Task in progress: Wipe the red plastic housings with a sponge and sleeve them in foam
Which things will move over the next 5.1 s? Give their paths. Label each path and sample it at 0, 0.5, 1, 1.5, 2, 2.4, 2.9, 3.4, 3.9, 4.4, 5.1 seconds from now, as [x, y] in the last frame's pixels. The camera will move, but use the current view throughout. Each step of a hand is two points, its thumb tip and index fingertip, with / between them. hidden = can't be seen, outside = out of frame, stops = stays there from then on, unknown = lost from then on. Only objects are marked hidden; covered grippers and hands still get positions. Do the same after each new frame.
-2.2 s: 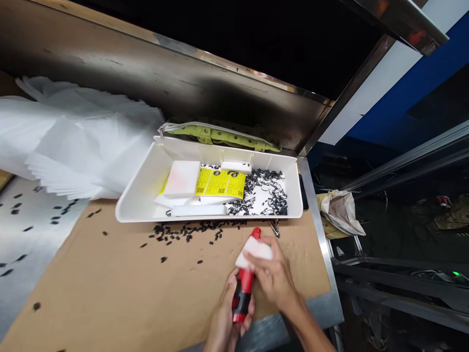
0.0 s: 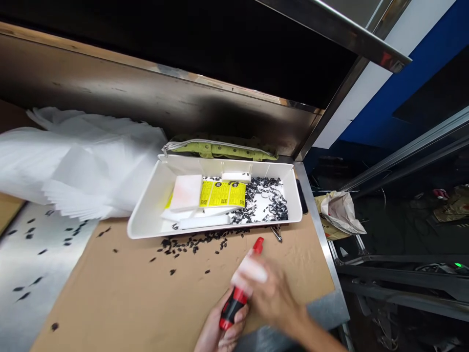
red plastic housing with black grip: [240, 288] [246, 276] [247, 282] [247, 285] [252, 288] [253, 282] [244, 280] [238, 272] [235, 270] [237, 276] [230, 270]
white-pink sponge: [250, 273] [265, 238] [264, 259] [259, 284] [256, 287] [273, 259] [272, 265] [269, 244] [266, 245] [265, 253] [246, 260]
left hand: [234, 287]/[240, 307] [238, 282]/[244, 298] [258, 308]/[248, 291] [239, 310]/[244, 292] [236, 313]/[239, 300] [237, 309]/[242, 294] [247, 297]/[239, 270] [234, 277]/[235, 273] [232, 274]/[237, 272] [237, 280]/[233, 272] [227, 258]/[222, 282]
right hand: [256, 273]/[242, 261] [258, 268]/[247, 255] [263, 276]/[251, 265] [263, 288]/[249, 273] [257, 292]/[244, 276] [274, 265]/[264, 252] [272, 268]/[261, 252] [269, 262]/[257, 247] [268, 263]/[255, 251] [265, 258]/[251, 249] [248, 277]/[240, 254]

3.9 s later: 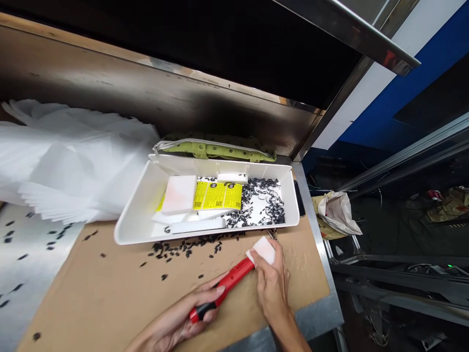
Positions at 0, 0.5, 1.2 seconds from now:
white-pink sponge: [262, 252] [261, 261] [241, 268]
left hand: [226, 286]/[232, 280] [231, 292]/[228, 279] [222, 266]/[216, 292]
right hand: [263, 272]/[251, 259] [260, 266]/[247, 257] [243, 286]/[235, 263]

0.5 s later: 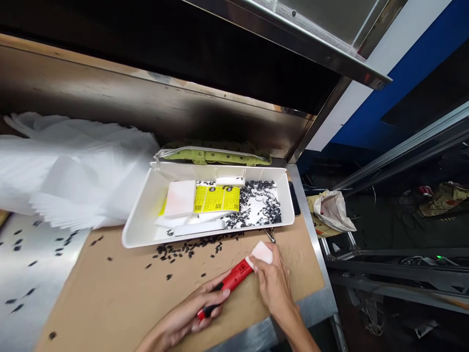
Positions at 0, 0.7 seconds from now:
white-pink sponge: [259, 256] [241, 264]
left hand: [232, 284]/[228, 275] [222, 263]/[218, 286]
right hand: [259, 261]/[246, 253] [243, 280]/[235, 259]

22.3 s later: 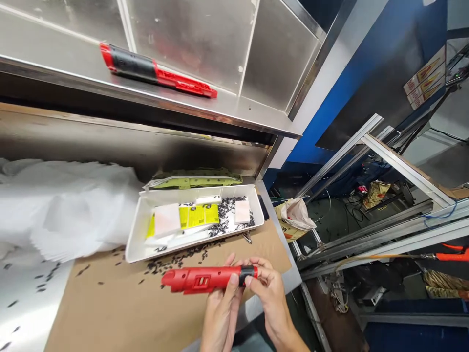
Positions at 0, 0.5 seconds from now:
red plastic housing with black grip: [210, 279] [205, 291]
right hand: [245, 279]/[240, 274] [233, 265]/[229, 268]

